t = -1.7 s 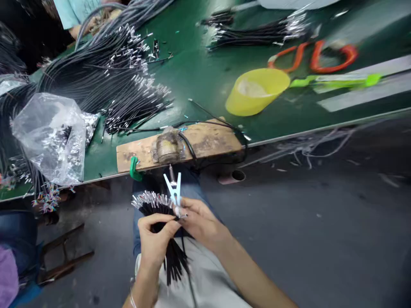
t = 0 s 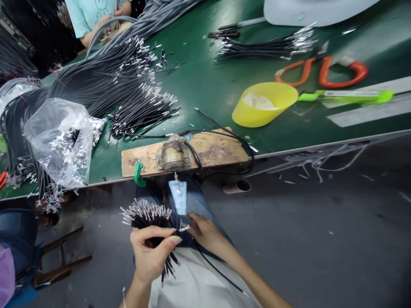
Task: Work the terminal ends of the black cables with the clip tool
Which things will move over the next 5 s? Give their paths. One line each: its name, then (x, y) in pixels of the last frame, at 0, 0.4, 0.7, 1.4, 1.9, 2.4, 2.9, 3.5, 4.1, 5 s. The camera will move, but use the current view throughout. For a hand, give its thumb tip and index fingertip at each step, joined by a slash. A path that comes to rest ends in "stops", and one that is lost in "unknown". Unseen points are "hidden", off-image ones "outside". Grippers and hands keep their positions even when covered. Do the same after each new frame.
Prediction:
bundle of black cables: (154, 233) (153, 238) (156, 252) (159, 257) (160, 255) (161, 252) (163, 254) (152, 228) (157, 229) (169, 255)
single black cable: (217, 270) (213, 265) (210, 259) (202, 245) (206, 232) (200, 241) (197, 237) (191, 232) (201, 237) hidden
left hand: (177, 234)/(177, 233) (172, 237)/(171, 239) (159, 243)/(162, 244) (171, 234)/(171, 249) (167, 230)/(169, 244) (177, 236)/(170, 230) (174, 234)/(168, 240) (169, 226)/(166, 226) (178, 225)/(173, 227) (174, 229)/(172, 240)
right hand: (183, 222)/(181, 220) (189, 232)/(181, 228) (177, 225)/(170, 218) (171, 228)/(165, 225) (175, 226)/(177, 222) (179, 223)/(180, 237) (175, 225)/(175, 224) (183, 181)/(169, 199) (192, 184)/(175, 200) (171, 218)/(162, 220)

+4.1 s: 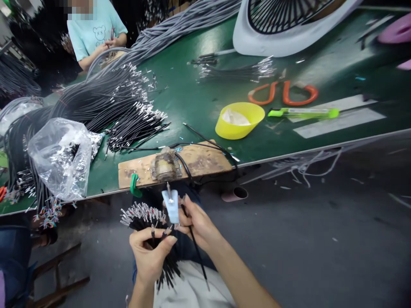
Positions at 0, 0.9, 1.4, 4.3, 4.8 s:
bundle of black cables: (154, 240) (167, 266) (152, 245) hidden hidden
left hand: (174, 234)/(169, 237) (171, 239)/(170, 251) (160, 230)/(157, 234) unknown
right hand: (183, 194)/(170, 209) (168, 228)/(159, 231) (164, 280)/(147, 249) (249, 109)/(249, 114) (235, 107)/(236, 112)

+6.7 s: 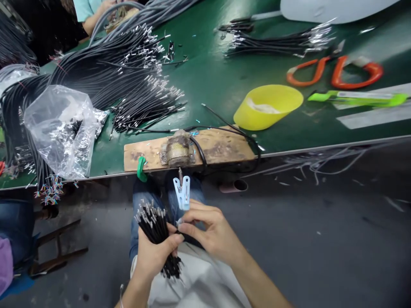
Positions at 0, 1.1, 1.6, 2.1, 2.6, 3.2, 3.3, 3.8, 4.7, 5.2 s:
bundle of black cables: (159, 240) (166, 243) (168, 239) (160, 227) (154, 219) (159, 236) (160, 237) (157, 226) (156, 220) (166, 238)
left hand: (181, 232)/(175, 234) (182, 232)/(181, 238) (183, 232)/(178, 231) (187, 231)/(181, 229) (176, 215)/(166, 214) (172, 223)/(167, 223) (172, 224)/(167, 225) (183, 230)/(179, 231) (168, 213)/(165, 215) (180, 230)/(177, 223)
right hand: (176, 220)/(179, 233) (181, 225)/(175, 221) (184, 219)/(186, 230) (191, 222)/(191, 224) (184, 176)/(169, 193) (181, 210)/(185, 223) (182, 212)/(182, 217) (188, 221)/(187, 226) (196, 176)/(177, 187) (173, 218)/(172, 219)

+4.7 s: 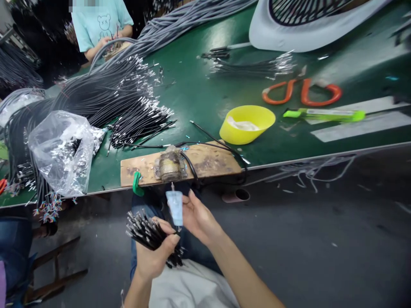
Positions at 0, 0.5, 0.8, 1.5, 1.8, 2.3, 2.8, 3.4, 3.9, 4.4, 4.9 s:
bundle of black cables: (153, 237) (163, 256) (166, 256) (166, 260) (168, 256) (157, 242) (156, 237) (157, 246) (153, 243) (155, 232) (156, 245)
left hand: (164, 229)/(162, 232) (177, 247)/(174, 239) (179, 247)/(180, 251) (173, 239)/(170, 243) (180, 239)/(176, 243) (182, 241)/(177, 241) (177, 230)/(173, 230) (173, 238)/(172, 238) (173, 238)/(169, 234) (177, 226)/(176, 230) (179, 241)/(171, 241)
right hand: (187, 191)/(171, 202) (168, 234)/(168, 235) (167, 231)/(175, 248) (177, 227)/(173, 231) (180, 224)/(179, 231) (183, 223)/(181, 227) (179, 188)/(164, 200) (179, 231)/(183, 241) (182, 200)/(173, 210) (181, 189)/(165, 202) (191, 216)/(190, 226)

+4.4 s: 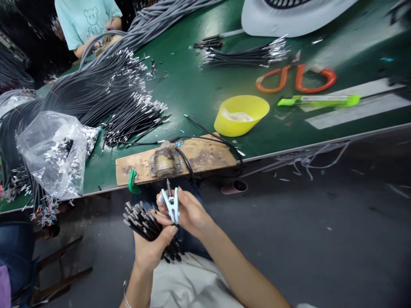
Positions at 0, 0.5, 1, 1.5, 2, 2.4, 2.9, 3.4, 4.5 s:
bundle of black cables: (152, 231) (154, 243) (163, 255) (165, 261) (166, 257) (153, 245) (146, 239) (151, 237) (161, 253)
left hand: (174, 224)/(173, 228) (177, 238)/(170, 238) (180, 247)/(177, 241) (174, 244)/(176, 252) (174, 236)/(171, 242) (181, 249)/(181, 250) (170, 234)/(169, 235) (173, 231)/(171, 232) (172, 237)/(172, 242)
right hand: (176, 186)/(160, 200) (187, 213)/(187, 222) (173, 232)/(179, 245) (178, 231)/(171, 235) (179, 228)/(179, 239) (189, 242)/(183, 243) (169, 191)/(162, 202) (183, 190)/(170, 201) (173, 223)/(166, 232)

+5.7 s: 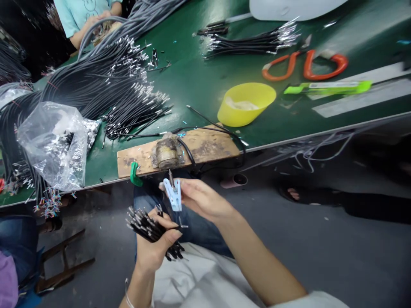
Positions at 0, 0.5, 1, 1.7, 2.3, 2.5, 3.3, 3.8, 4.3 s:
bundle of black cables: (154, 233) (156, 225) (164, 239) (170, 247) (159, 235) (158, 233) (157, 232) (167, 244) (169, 245)
left hand: (179, 228)/(175, 229) (174, 216)/(171, 218) (181, 228)/(179, 226) (177, 225)/(175, 232) (180, 228)/(176, 229) (179, 226)/(176, 224) (174, 222)/(172, 219) (180, 232)/(175, 226) (173, 225)/(173, 233)
right hand: (180, 186)/(170, 194) (181, 176)/(166, 186) (174, 218)/(176, 222) (177, 219)/(174, 222) (183, 218)/(176, 221) (182, 200)/(177, 204) (190, 188)/(181, 196) (171, 216)/(171, 228) (178, 213)/(172, 221)

